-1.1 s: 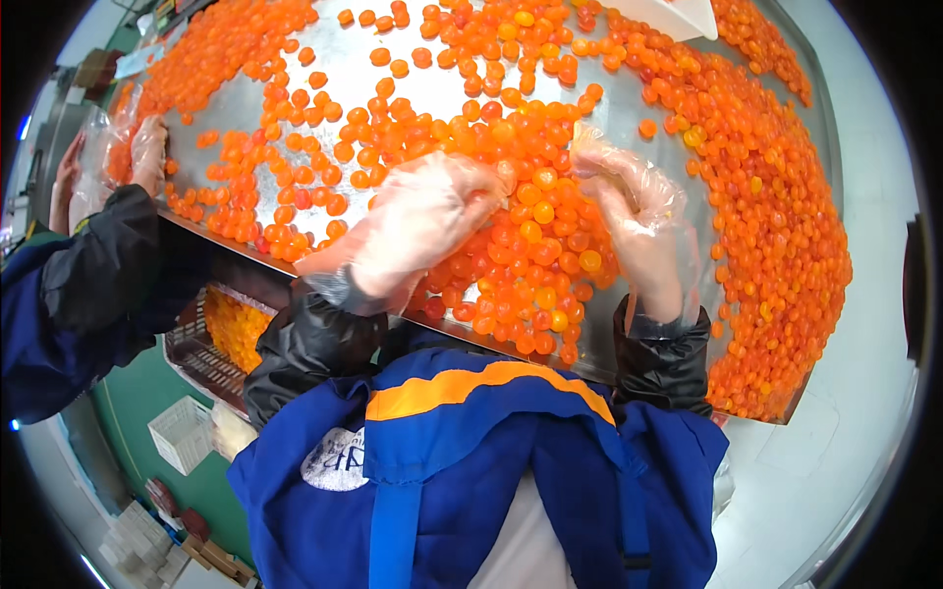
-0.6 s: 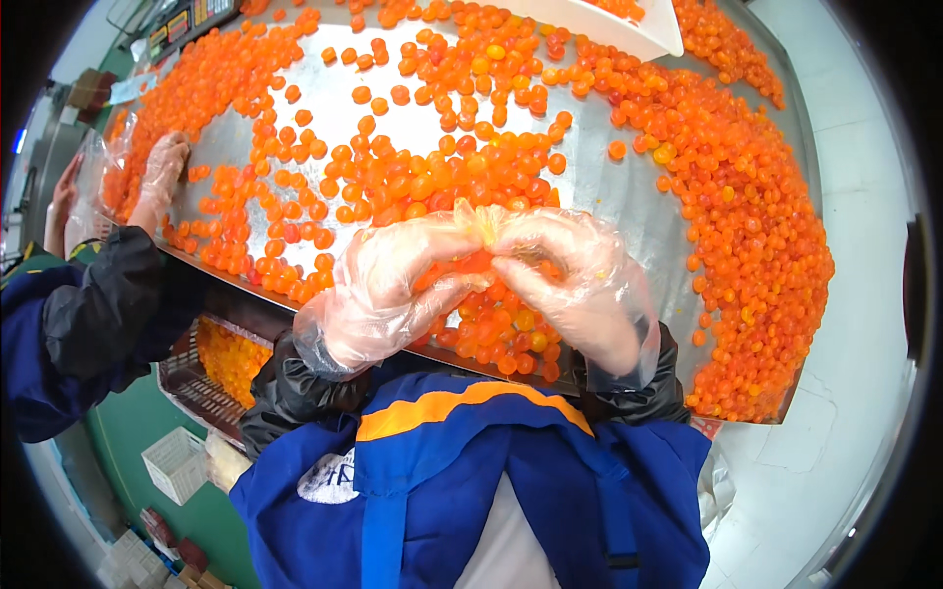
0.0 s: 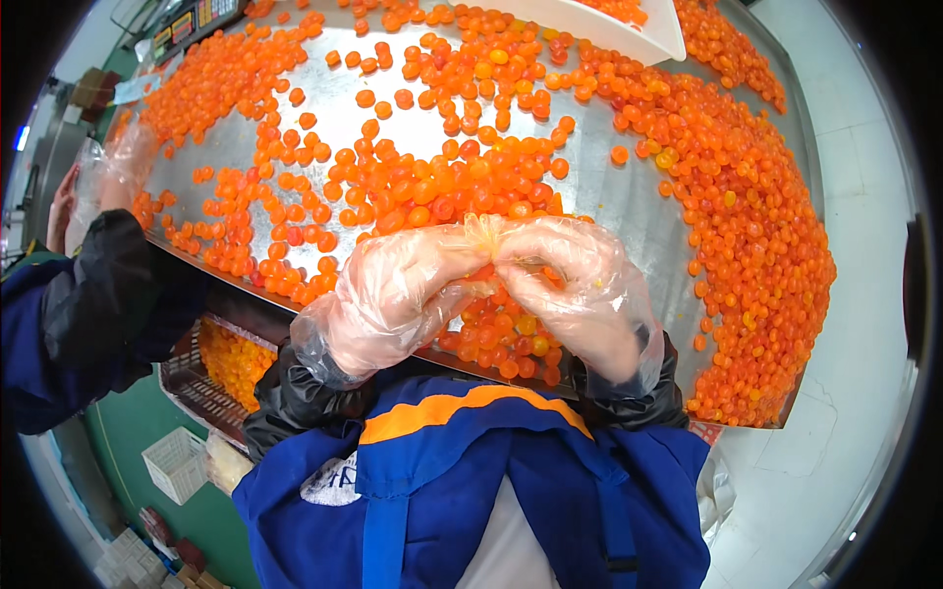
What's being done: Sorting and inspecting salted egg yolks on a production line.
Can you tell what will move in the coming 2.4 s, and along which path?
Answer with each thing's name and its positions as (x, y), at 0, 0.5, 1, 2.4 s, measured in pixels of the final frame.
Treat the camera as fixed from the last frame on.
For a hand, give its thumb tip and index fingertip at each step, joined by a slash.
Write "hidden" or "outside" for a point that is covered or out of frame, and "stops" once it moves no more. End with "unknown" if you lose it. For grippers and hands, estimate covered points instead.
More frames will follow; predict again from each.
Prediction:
pile of orange salted egg yolks: (464, 203) (464, 203) (486, 238) (387, 220)
left hand: (470, 294)/(485, 260) (470, 278)/(478, 246) (473, 265)/(477, 205) (343, 319)/(322, 219)
right hand: (510, 270)/(508, 249) (563, 247)/(557, 232) (716, 464)/(723, 454) (569, 308)/(547, 294)

